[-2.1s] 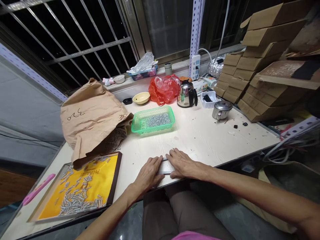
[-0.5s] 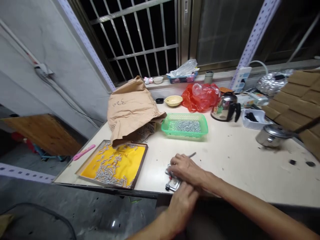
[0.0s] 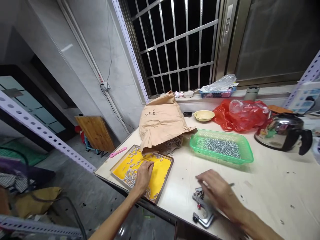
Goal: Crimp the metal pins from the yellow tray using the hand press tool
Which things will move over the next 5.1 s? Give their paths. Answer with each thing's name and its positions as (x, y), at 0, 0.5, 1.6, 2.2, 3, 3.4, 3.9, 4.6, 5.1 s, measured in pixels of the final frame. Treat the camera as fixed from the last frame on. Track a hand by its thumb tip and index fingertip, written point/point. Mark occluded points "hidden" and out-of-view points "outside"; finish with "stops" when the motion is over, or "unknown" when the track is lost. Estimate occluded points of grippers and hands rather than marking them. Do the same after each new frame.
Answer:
silver hand press tool: (204, 207) (204, 207) (227, 201) (229, 201) (229, 201) (239, 205) (237, 206) (211, 212) (209, 187)
left hand: (153, 164)/(156, 164) (161, 158)/(163, 160) (208, 200)/(199, 208) (212, 208)/(201, 213) (214, 204)/(211, 198) (227, 207)/(232, 199) (228, 206)/(231, 204) outside (154, 157)/(156, 156)
right hand: (203, 182)/(198, 181) (233, 182)/(228, 175) (234, 209)/(231, 209) (231, 216)/(227, 185) (231, 211)/(234, 197) (234, 214)/(235, 202) (231, 212)/(232, 205) (203, 202)/(204, 203) (191, 198)/(192, 204)

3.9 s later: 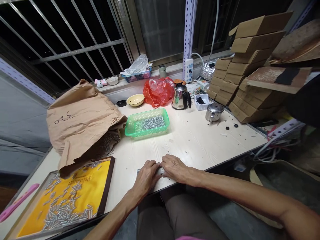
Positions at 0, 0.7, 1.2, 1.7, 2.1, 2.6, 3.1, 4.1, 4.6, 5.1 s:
silver hand press tool: (159, 171) (142, 192) (140, 171) (145, 165) (138, 170) (148, 176) (150, 175) stops
left hand: (159, 173)/(162, 169) (169, 204)/(174, 193) (82, 180)/(86, 176) (96, 172)/(99, 172) (102, 168)/(102, 170) (142, 182)/(142, 186) (147, 185)/(144, 191) (147, 184)/(142, 195) unknown
right hand: (163, 175)/(164, 168) (143, 185)/(144, 184) (132, 190)/(135, 194) (125, 190)/(130, 187) (140, 139)/(137, 139) (164, 174)/(165, 176) (166, 173)/(166, 176) (160, 175)/(160, 163) (159, 166)/(161, 160) (169, 172)/(169, 172)

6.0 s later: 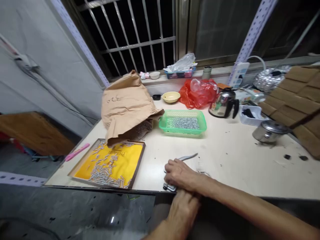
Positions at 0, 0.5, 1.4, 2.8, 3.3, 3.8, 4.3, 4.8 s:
silver hand press tool: (174, 177) (162, 161) stops
handful of metal pins: hidden hidden hidden (108, 171) (110, 164) hidden hidden hidden
left hand: (198, 204)/(205, 194) (113, 160)/(112, 156) (113, 148)/(113, 144) (99, 157)/(103, 154) (94, 158)/(102, 154) unknown
right hand: (171, 178)/(173, 180) (172, 139)/(171, 139) (175, 151)/(173, 150) (115, 163)/(114, 161) (109, 153)/(113, 158) (99, 156)/(98, 154) unknown

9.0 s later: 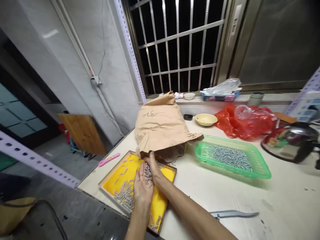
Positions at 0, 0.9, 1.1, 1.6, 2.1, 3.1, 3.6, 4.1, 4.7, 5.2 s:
handful of metal pins: (148, 174) (153, 177) (151, 183) (151, 183) hidden hidden hidden hidden hidden hidden
left hand: (140, 172)/(143, 163) (155, 178)/(155, 172) (150, 178)/(151, 174) (153, 180)/(152, 172) (151, 178)/(146, 171) (153, 190)/(153, 192) (146, 186)/(144, 192) (150, 194)/(155, 192) (150, 189)/(151, 196) (152, 199)/(151, 198)
right hand: (151, 151)/(140, 157) (160, 158)/(149, 163) (148, 168)/(146, 173) (150, 173)/(151, 180) (151, 170)/(151, 178) (152, 185)/(151, 187) (155, 189)/(152, 189) (152, 190)/(153, 191) (149, 184)/(150, 185) (160, 191)/(158, 194)

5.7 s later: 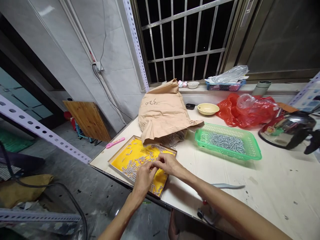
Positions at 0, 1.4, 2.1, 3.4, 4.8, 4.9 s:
left hand: (157, 167)/(158, 169) (156, 165)/(155, 167) (140, 172)/(141, 173) (147, 169)/(147, 171) (151, 168)/(152, 175) (151, 169)/(152, 172)
right hand: (154, 163)/(157, 166) (152, 161)/(154, 164) (153, 174)/(154, 177) (161, 167)/(157, 167) (155, 167)/(151, 169) (156, 164)/(153, 167)

